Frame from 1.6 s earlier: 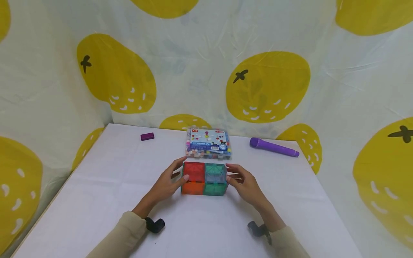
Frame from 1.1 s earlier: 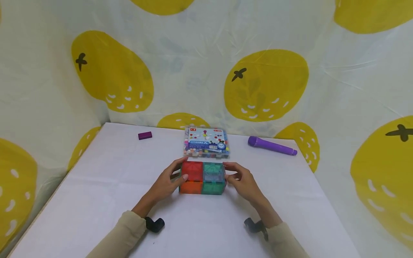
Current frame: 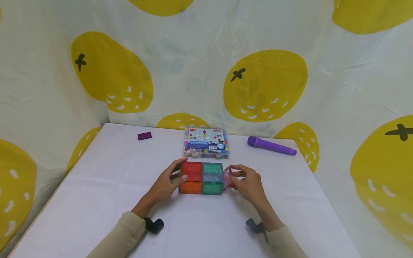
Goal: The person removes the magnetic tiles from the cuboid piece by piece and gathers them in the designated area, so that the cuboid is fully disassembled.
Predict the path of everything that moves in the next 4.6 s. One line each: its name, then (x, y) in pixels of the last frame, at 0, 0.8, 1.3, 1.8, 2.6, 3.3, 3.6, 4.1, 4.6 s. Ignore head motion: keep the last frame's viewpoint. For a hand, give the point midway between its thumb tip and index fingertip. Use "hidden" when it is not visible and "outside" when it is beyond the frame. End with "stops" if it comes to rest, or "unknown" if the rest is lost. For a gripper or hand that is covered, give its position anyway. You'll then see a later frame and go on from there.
pink square magnetic tile: (227, 178) (231, 180) (241, 164) (242, 160) stops
right hand: (234, 173) (242, 176) (254, 161) (254, 157) (254, 159) (226, 170) (223, 171) (224, 170) (226, 169)

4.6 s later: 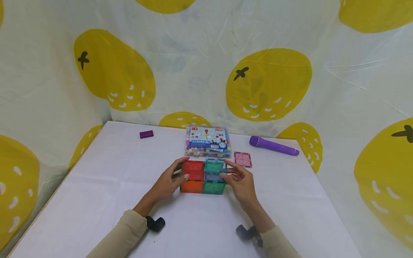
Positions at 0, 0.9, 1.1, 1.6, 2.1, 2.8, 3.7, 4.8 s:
blue square magnetic tile: (216, 167) (233, 160) (245, 158) (266, 159) (270, 162) stops
green square magnetic tile: (214, 188) (214, 188) (214, 188) (214, 188) (214, 188) (214, 188) (214, 187) (246, 172)
right hand: (228, 168) (246, 159) (258, 157) (279, 157) (282, 160) (269, 158) (218, 190) (257, 171)

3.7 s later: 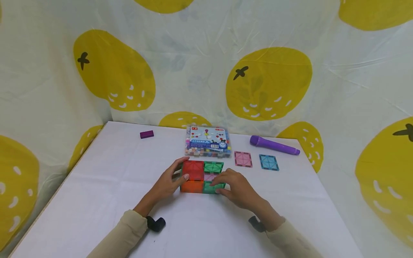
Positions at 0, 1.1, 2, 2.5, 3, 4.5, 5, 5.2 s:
green square magnetic tile: (214, 187) (246, 172) (286, 163) (292, 162) stops
right hand: (217, 190) (257, 170) (298, 161) (304, 161) (310, 160) (219, 167) (223, 166) (229, 165)

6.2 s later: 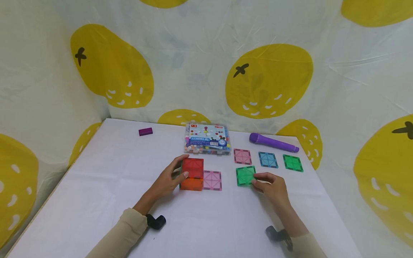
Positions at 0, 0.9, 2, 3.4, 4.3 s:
pink square magnetic tile: (212, 180) (212, 180) (215, 178) (271, 177) (272, 176)
right hand: (257, 179) (226, 181) (219, 182) (277, 178) (210, 172)

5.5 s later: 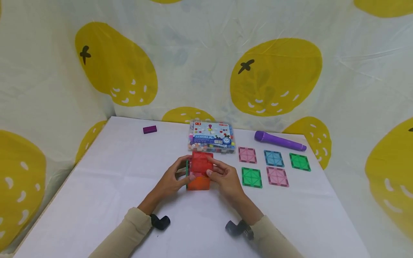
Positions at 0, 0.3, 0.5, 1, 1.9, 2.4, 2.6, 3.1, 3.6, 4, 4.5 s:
red square magnetic tile: (202, 162) (212, 159) (224, 159) (262, 163) (307, 180) stops
orange square magnetic tile: (199, 183) (199, 183) (199, 183) (199, 183) (199, 183) (199, 183) (199, 183) (199, 183) (199, 184) (199, 185) (216, 182)
right hand: (211, 166) (221, 162) (232, 163) (272, 167) (318, 182) (322, 183) (305, 176) (237, 179) (207, 190) (208, 188) (228, 185)

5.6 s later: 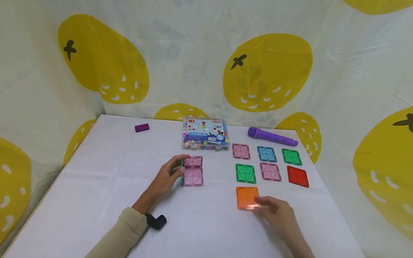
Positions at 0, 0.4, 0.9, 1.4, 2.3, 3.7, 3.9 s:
pink square magnetic tile: (194, 161) (194, 161) (194, 161) (193, 163) (201, 158) (272, 189) (276, 194)
right hand: (260, 205) (254, 193) (215, 176) (197, 164) (210, 157) (284, 190) (290, 196)

